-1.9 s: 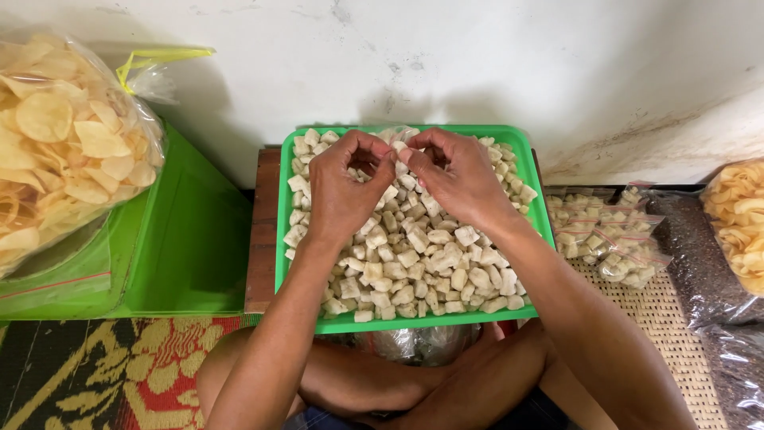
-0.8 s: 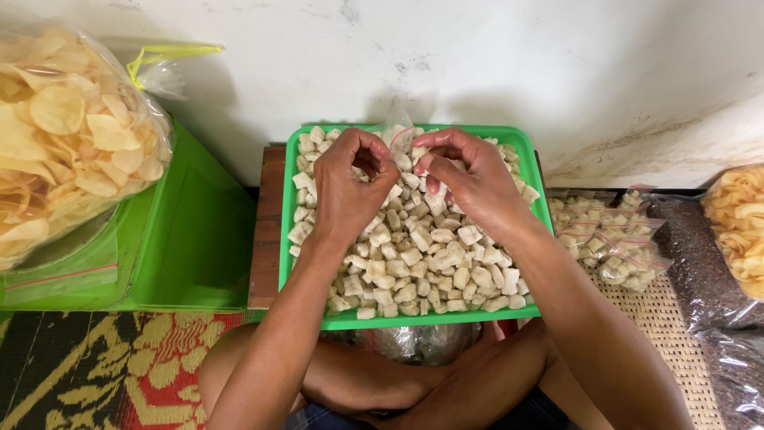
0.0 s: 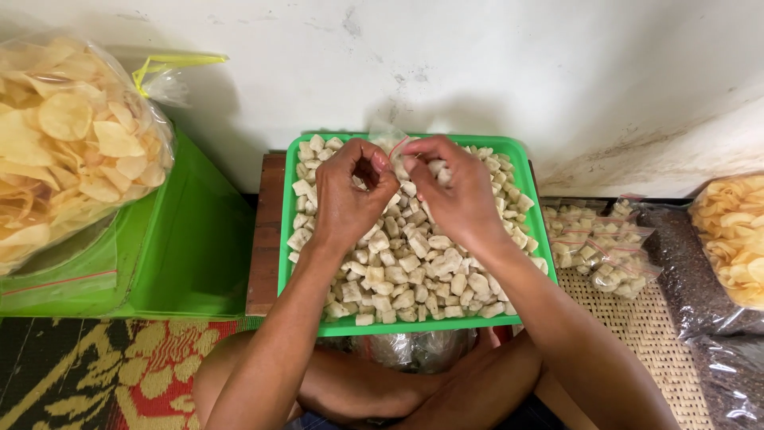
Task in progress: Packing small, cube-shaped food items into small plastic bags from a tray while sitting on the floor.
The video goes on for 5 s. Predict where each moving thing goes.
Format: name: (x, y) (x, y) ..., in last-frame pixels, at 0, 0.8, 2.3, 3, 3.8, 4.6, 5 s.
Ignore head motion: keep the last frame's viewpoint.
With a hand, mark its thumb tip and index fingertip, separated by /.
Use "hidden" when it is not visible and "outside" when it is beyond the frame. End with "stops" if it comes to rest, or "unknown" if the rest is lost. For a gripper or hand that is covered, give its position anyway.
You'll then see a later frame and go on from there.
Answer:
small clear zip bag with red seal: (393, 153) (390, 156) (398, 164) (416, 187) (405, 180) (403, 184) (397, 178)
left hand: (386, 169)/(385, 168) (392, 174)/(390, 173) (400, 175)/(397, 178) (435, 221)/(425, 139) (422, 199)/(415, 152) (427, 210)/(413, 159) (419, 196)/(412, 152)
right hand: (410, 160)/(404, 150) (413, 152)/(419, 136) (397, 155)/(405, 151) (407, 174)/(417, 185) (410, 176)/(421, 177) (417, 189)/(417, 174) (426, 170)/(417, 163)

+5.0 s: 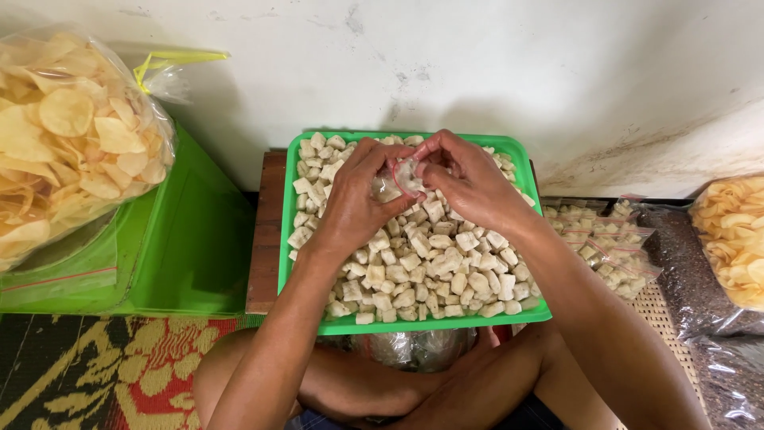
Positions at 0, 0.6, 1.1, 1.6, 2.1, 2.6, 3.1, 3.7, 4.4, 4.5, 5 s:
small clear zip bag with red seal: (398, 179) (393, 155) (398, 152) (399, 155) (392, 150) (394, 153) (400, 150) (401, 158) (403, 162) (400, 160) (386, 147)
pale food cube: hidden hidden hidden (419, 148) (397, 149) hidden hidden hidden hidden hidden hidden
left hand: (418, 197)/(412, 153) (428, 166)/(407, 129) (433, 158)/(417, 120) (422, 162)/(412, 118) (417, 157)/(405, 107) (421, 160)/(410, 107) (420, 167)/(408, 113) (424, 167)/(410, 112) (428, 180)/(413, 114) (415, 172)/(406, 116) (407, 158)/(383, 106)
right hand: (426, 171)/(417, 164) (445, 185)/(445, 173) (434, 196)/(440, 188) (424, 150)/(433, 139) (405, 137)/(404, 130) (401, 160)/(399, 155) (419, 153)/(408, 146) (429, 164)/(408, 166) (425, 163)/(407, 169) (424, 154)/(406, 153) (443, 170)/(449, 157)

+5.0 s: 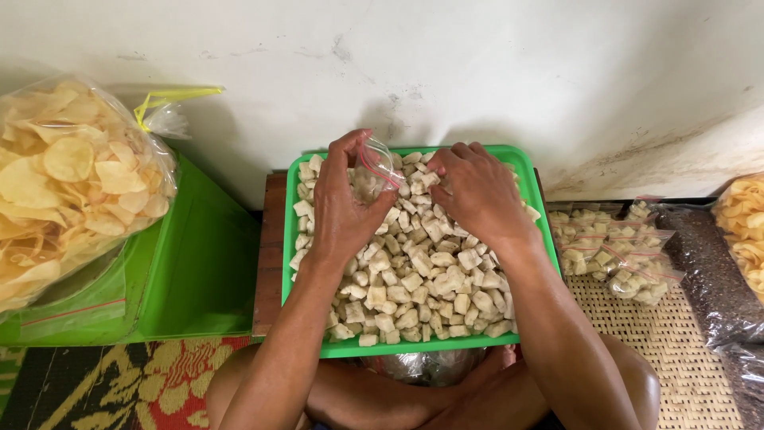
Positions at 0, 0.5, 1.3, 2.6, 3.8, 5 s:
left hand: (396, 180)/(368, 131) (398, 182)/(375, 137) (402, 189)/(384, 143) (390, 182)/(365, 132) (396, 194)/(385, 145) (412, 190)/(382, 140)
right hand: (437, 187)/(442, 174) (429, 151)/(440, 137) (395, 174)/(392, 166) (394, 236)/(394, 219) (405, 168)/(415, 163) (408, 168)/(397, 153)

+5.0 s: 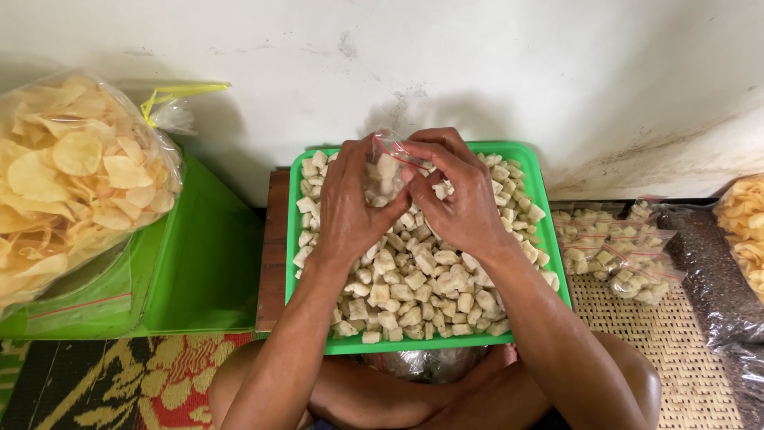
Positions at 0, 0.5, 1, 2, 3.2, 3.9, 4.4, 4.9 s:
small clear zip bag with red seal: (387, 170) (390, 170) (382, 171) (385, 179) (381, 177) (401, 186) stops
pale food cube: hidden hidden hidden (442, 166) (388, 169) hidden hidden hidden
left hand: (414, 186)/(383, 136) (397, 186)/(390, 139) (389, 184)/(380, 133) (396, 185)/(391, 134) (397, 188)/(387, 137) (396, 170)/(402, 161) (386, 161)/(395, 160) (379, 161)/(396, 163)
right hand: (409, 164)/(398, 149) (397, 176)/(389, 153) (466, 151)/(458, 145) (453, 172)/(456, 156) (401, 167)/(403, 159) (417, 166)/(408, 163) (417, 164)/(413, 162) (408, 166)/(415, 167)

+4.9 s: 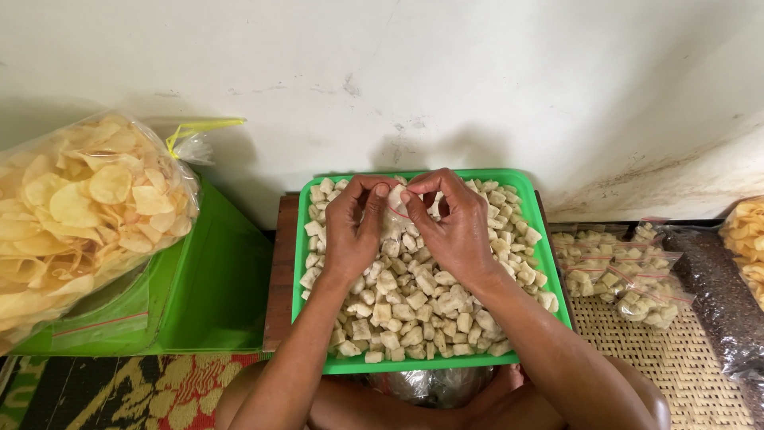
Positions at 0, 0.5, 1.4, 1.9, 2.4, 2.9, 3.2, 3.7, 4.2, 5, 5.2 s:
small clear zip bag with red seal: (396, 210) (394, 209) (389, 201) (390, 199) (384, 198) (364, 182) (364, 183) (371, 188) (384, 195) (391, 203) (392, 203)
left hand: (379, 189)/(395, 190) (383, 189)/(398, 190) (409, 208)/(399, 173) (406, 208)/(398, 181) (407, 211)/(383, 175) (378, 199)/(359, 173) (377, 199)/(358, 175) (383, 201)/(366, 173) (391, 212)/(377, 177) (400, 223)/(394, 184) (401, 223)/(394, 183)
right hand: (406, 193)/(413, 194) (406, 199)/(401, 202) (410, 198)/(401, 195) (425, 195)/(408, 189) (404, 206)/(392, 188) (436, 198)/(428, 193) (410, 235)/(405, 224) (400, 243)/(395, 228) (416, 193)/(423, 177) (407, 197)/(414, 187) (409, 196)/(414, 194)

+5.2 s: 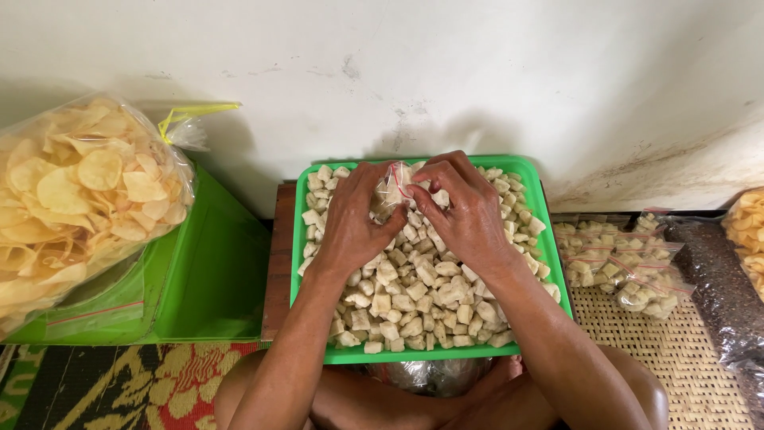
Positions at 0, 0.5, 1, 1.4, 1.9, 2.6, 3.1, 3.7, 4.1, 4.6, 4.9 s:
small clear zip bag with red seal: (394, 189) (388, 185) (392, 188) (393, 188) (406, 185) (400, 194) (401, 198) (402, 208) (404, 209) (403, 207) (402, 202)
left hand: (403, 210)/(397, 168) (405, 204)/(388, 152) (409, 203)/(390, 150) (416, 203)/(394, 166) (413, 208)/(403, 176) (390, 178)/(390, 177) (392, 181)/(390, 179) (397, 189)/(395, 188) (402, 193)/(399, 190) (395, 188)/(395, 186) (389, 183)/(394, 182)
right hand: (412, 182)/(417, 180) (402, 196)/(396, 177) (402, 196)/(398, 177) (413, 185)/(407, 166) (432, 168)/(435, 164) (422, 179)/(426, 163) (414, 187)/(417, 183) (410, 191)/(412, 188) (409, 193)/(413, 189) (411, 189)/(414, 187) (416, 184)/(414, 183)

